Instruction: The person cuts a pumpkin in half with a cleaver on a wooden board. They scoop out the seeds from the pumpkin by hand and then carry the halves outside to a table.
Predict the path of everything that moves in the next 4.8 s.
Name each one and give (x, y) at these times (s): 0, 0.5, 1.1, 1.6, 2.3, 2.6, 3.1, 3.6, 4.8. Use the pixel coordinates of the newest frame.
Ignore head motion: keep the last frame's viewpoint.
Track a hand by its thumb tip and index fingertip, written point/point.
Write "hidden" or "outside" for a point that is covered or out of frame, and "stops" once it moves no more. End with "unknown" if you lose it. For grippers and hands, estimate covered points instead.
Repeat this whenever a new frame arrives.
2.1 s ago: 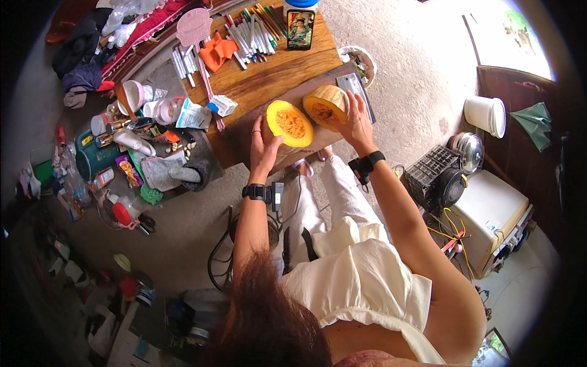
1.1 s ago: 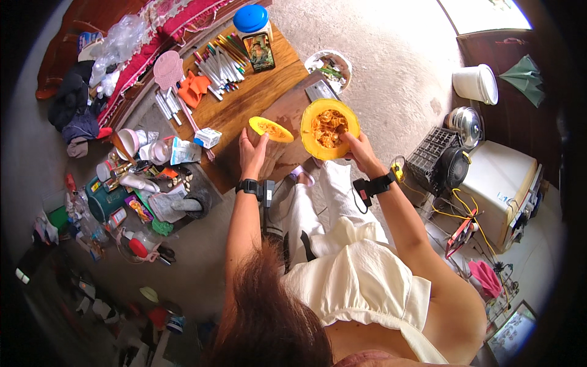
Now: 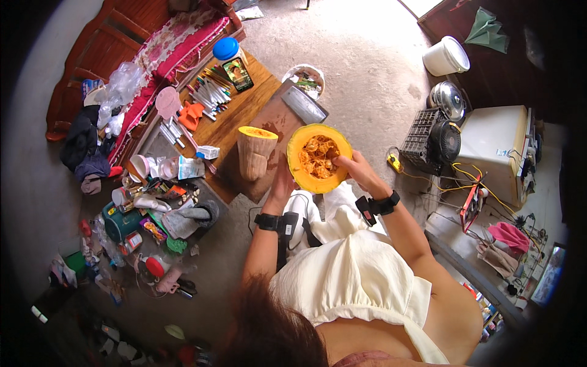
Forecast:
round hollow pumpkin half: (319, 158) (333, 156) (339, 160) (340, 168) (325, 162) (324, 162) (319, 163) (316, 162) (321, 162)
left hand: (279, 154)/(301, 148) (301, 165)/(307, 154) (302, 170)/(308, 158) (305, 162)/(330, 150) (321, 169)/(300, 149) (290, 165)/(298, 146) (278, 166)/(294, 148) (279, 164)/(296, 145) (275, 160)/(303, 147)
right hand: (335, 158)/(329, 156) (348, 158)/(344, 157) (356, 160)/(349, 157) (359, 164)/(350, 156) (345, 163)/(333, 153) (327, 166)/(316, 154) (317, 164)/(315, 159) (315, 165)/(312, 158) (316, 158)/(314, 158)

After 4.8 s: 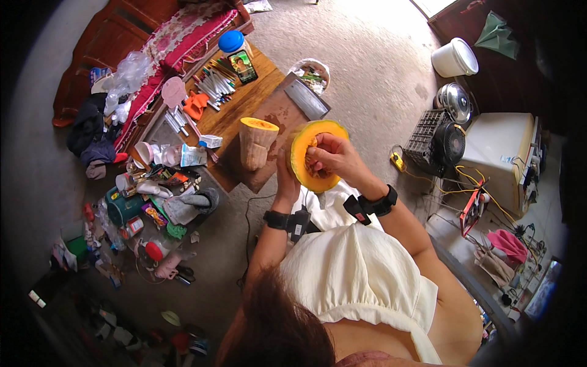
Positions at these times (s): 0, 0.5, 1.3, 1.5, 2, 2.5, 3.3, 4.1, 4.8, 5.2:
round hollow pumpkin half: (318, 155) (317, 154) (385, 140) (422, 133) (452, 129) (450, 130) (444, 124) (439, 119) (440, 120) (435, 118)
left hand: (272, 150)/(301, 139) (276, 147)/(301, 137) (361, 124)/(376, 120) (401, 115)/(413, 113) (439, 118)/(444, 111) (438, 113)/(443, 111) (427, 106)/(435, 105) (435, 116)/(417, 99) (419, 107)/(426, 98) (411, 103)/(421, 98)
right hand: (311, 150)/(309, 150) (313, 154)/(311, 152) (393, 142)/(389, 138) (426, 132)/(421, 127) (463, 135)/(459, 128) (469, 129)/(467, 122) (468, 131)/(463, 123) (451, 114)/(444, 109) (447, 115)/(444, 116) (451, 116)/(449, 120)

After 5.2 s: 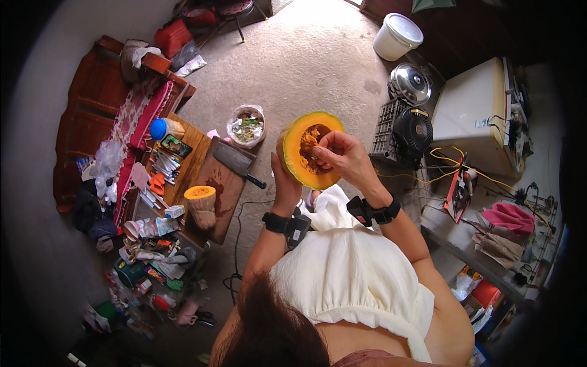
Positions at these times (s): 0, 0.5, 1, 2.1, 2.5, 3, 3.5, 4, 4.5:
round hollow pumpkin half: (312, 150) (305, 147) (307, 148) (309, 150) (306, 149) (307, 150) (316, 151) (343, 136) (367, 101)
left hand: (269, 154)/(291, 136) (264, 153)/(285, 135) (277, 156)/(284, 140) (265, 154)/(289, 137) (263, 154)/(283, 135) (266, 153)/(289, 136) (277, 149)/(298, 133) (302, 132)/(326, 121) (329, 90)/(353, 86)
right hand: (316, 147)/(320, 151) (325, 142)/(319, 135) (306, 133)/(302, 133) (320, 143)/(315, 147) (319, 159)/(316, 155) (323, 157)/(317, 146) (321, 166)/(318, 153) (347, 151)/(342, 137) (370, 102)/(367, 97)

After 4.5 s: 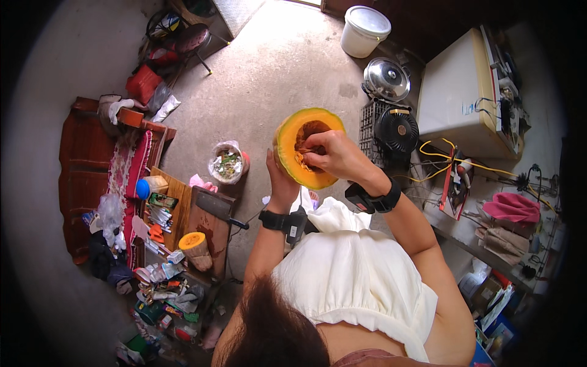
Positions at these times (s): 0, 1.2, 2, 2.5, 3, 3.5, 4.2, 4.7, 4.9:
round hollow pumpkin half: (310, 149) (255, 46) outside outside outside outside outside outside outside
left hand: (264, 151)/(293, 134) (227, 63)/(237, 51) (240, 4)/outside outside outside outside outside outside outside
right hand: (308, 157)/(305, 149) (251, 41)/(250, 42) outside outside outside outside outside outside outside

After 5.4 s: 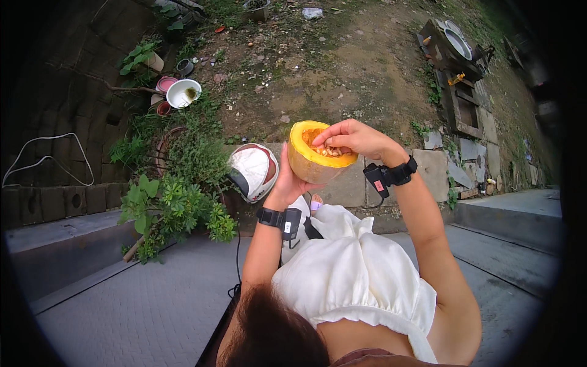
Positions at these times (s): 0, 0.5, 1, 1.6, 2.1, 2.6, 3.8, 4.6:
round hollow pumpkin half: (321, 151) (321, 100) (360, 67) (389, 41) (384, 15) (398, 2) outside outside
handful of pumpkin seeds: (330, 150) (330, 91) (373, 53) (401, 29) (391, 5) outside hidden outside
left hand: (282, 143)/(315, 145) (289, 84)/(318, 97) (337, 50)/(356, 67) (372, 24)/(387, 40) (371, 1)/(381, 15) outside/(397, 3) outside outside
right hand: (327, 144)/(315, 145) (331, 85)/(321, 84) (371, 57)/(362, 59) (397, 29)/(392, 28) (389, 5)/(387, 5) outside outside outside

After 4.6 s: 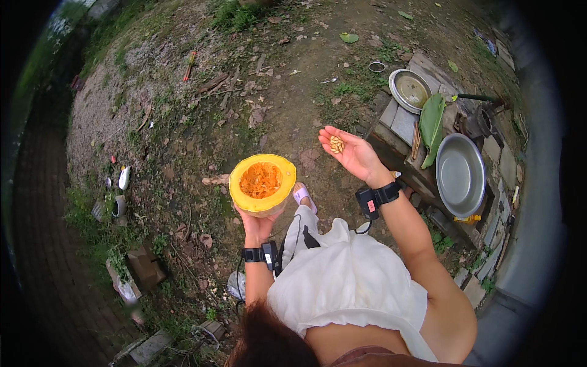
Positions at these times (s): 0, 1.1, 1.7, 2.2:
round hollow pumpkin half: (262, 184) (287, 26) outside outside
handful of pumpkin seeds: (337, 144) (357, 45) (335, 1) outside
left hand: (230, 198)/(257, 183) (270, 23)/(286, 26) outside outside
right hand: (340, 132)/(326, 129) (359, 37)/(354, 36) outside outside

